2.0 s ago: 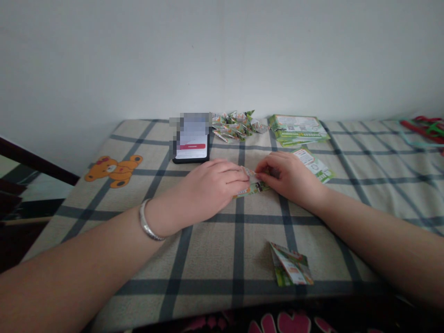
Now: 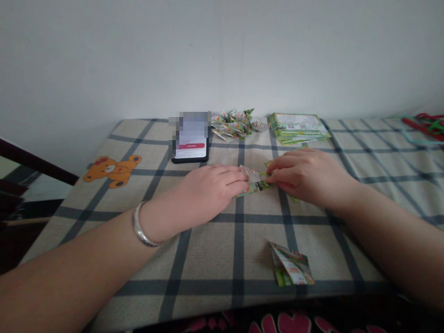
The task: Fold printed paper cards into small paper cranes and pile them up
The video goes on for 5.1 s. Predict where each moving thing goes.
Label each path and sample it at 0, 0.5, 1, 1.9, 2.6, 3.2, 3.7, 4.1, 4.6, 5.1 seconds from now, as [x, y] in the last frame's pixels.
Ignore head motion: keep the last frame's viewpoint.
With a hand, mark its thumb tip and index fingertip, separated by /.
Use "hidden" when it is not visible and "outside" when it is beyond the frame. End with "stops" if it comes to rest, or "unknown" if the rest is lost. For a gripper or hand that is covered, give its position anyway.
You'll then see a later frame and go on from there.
folded green and white printed paper card: [254, 182] [253, 182] [255, 182] [246, 183] [244, 183] [247, 182] [247, 182] [247, 183] [244, 185] [243, 185]
left hand: [240, 192]/[250, 186] [237, 192]/[249, 186] [238, 192]/[251, 186] [235, 192]/[243, 189] [220, 189]/[227, 196] [224, 189]/[230, 193] [233, 187]/[238, 181] [237, 188]/[244, 171] [238, 193]/[244, 172] [240, 193]/[244, 168]
right hand: [277, 179]/[272, 184] [277, 178]/[273, 184] [278, 175]/[274, 181] [265, 186]/[252, 187] [271, 184]/[261, 188] [282, 176]/[274, 183] [263, 181]/[256, 172] [261, 181]/[255, 176] [258, 183]/[250, 177] [259, 179]/[259, 178]

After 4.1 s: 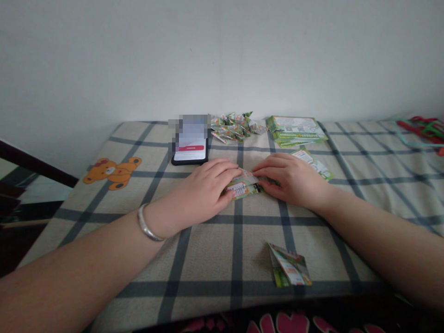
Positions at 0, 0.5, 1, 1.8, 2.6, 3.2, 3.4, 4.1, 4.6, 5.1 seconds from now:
folded green and white printed paper card: [245, 185] [243, 187] [241, 187] [239, 185] [240, 179] [248, 173] [248, 174] [243, 174] [243, 175] [249, 183]
left hand: [235, 190]/[243, 173] [236, 195]/[243, 175] [239, 195]/[243, 171] [237, 194]/[245, 164] [236, 187]/[249, 158] [238, 182]/[249, 176] [239, 185]/[247, 181] [233, 184]/[236, 184] [234, 184]/[235, 183] [231, 186]/[236, 186]
right hand: [259, 183]/[253, 178] [256, 185]/[249, 179] [257, 181]/[257, 180] [254, 183]/[254, 175] [257, 179]/[260, 178] [263, 175]/[265, 178] [260, 178]/[264, 180] [263, 178]/[262, 178] [256, 189]/[256, 188] [258, 185]/[255, 184]

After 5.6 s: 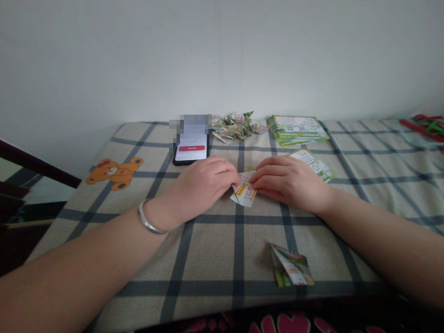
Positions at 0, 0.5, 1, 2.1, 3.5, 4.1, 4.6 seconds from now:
folded green and white printed paper card: [245, 189] [246, 189] [245, 180] [244, 178] [245, 178] [247, 177] [248, 175]
left hand: [232, 183]/[238, 185] [243, 205]/[242, 195] [231, 193]/[237, 189] [239, 184]/[234, 184] [235, 182]/[239, 181] [234, 183]/[244, 184] [237, 189]/[248, 186]
right hand: [258, 192]/[251, 188] [258, 189]/[255, 187] [258, 189]/[255, 187] [256, 184]/[253, 182] [253, 179]/[258, 181] [258, 174]/[261, 175] [258, 174]/[261, 174]

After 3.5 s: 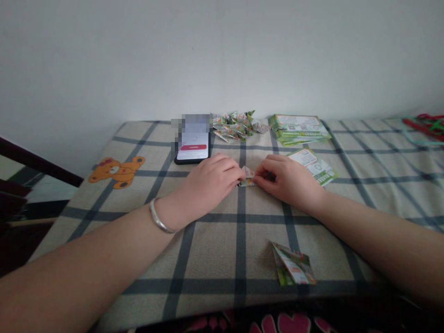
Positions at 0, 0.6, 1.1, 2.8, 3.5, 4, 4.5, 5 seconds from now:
left hand: [238, 182]/[242, 180] [237, 182]/[247, 183] [240, 188]/[252, 185] [235, 188]/[244, 188] [233, 188]/[236, 192] [229, 183]/[235, 194] [232, 181]/[237, 187] [242, 189]/[250, 169]
right hand: [256, 178]/[261, 181] [261, 173]/[264, 174] [261, 173]/[264, 174] [281, 181]/[272, 182] unknown

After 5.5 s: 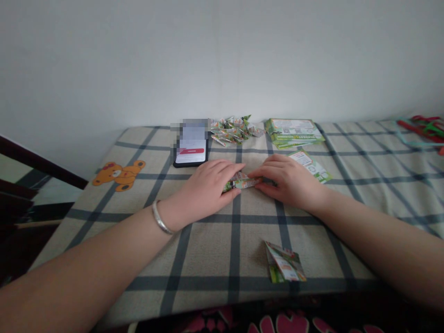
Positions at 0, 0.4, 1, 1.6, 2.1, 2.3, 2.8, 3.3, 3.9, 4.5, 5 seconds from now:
folded green and white printed paper card: [241, 181] [242, 179] [240, 181] [241, 182] [248, 182] [249, 181] [249, 179] [250, 176] [248, 176] [250, 175] [251, 179]
left hand: [239, 189]/[244, 168] [244, 186]/[239, 175] [239, 189]/[236, 174] [238, 186]/[239, 178] [239, 186]/[242, 184] [243, 188]/[246, 183] [245, 184]/[242, 184] [242, 182]/[241, 183] [243, 181]/[242, 185] [244, 181]/[243, 187] [247, 185]/[247, 187]
right hand: [256, 184]/[248, 177] [256, 184]/[248, 179] [259, 182]/[252, 182] [257, 185]/[254, 182] [261, 182]/[258, 184] [261, 183]/[259, 185] [257, 186]/[258, 186] [260, 179]/[261, 179] [258, 179]/[257, 177] [257, 182]/[257, 183] [256, 183]/[257, 187]

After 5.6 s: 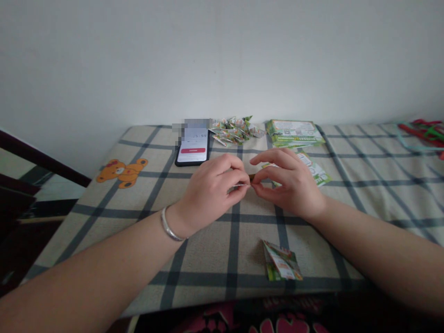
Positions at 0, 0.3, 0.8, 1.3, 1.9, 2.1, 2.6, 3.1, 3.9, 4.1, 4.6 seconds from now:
folded green and white printed paper card: [250, 179] [250, 178] [250, 177] [249, 179] [246, 169] [247, 169] [246, 166] [241, 171] [245, 178] [246, 177] [250, 175]
left hand: [244, 182]/[247, 185] [243, 180]/[246, 184] [243, 181]/[246, 183] [245, 185]/[242, 184] [235, 177]/[237, 166] [234, 178]/[239, 160] [238, 181]/[246, 178] [241, 181]/[250, 179] [239, 176]/[241, 176] [241, 180]/[243, 177] [241, 180]/[239, 179]
right hand: [256, 181]/[257, 185] [257, 179]/[260, 183] [258, 179]/[261, 182] [258, 182]/[256, 183] [266, 170]/[265, 171] [267, 168]/[266, 169] [256, 184]/[250, 177] [250, 193]/[248, 179] [262, 179]/[259, 179] stops

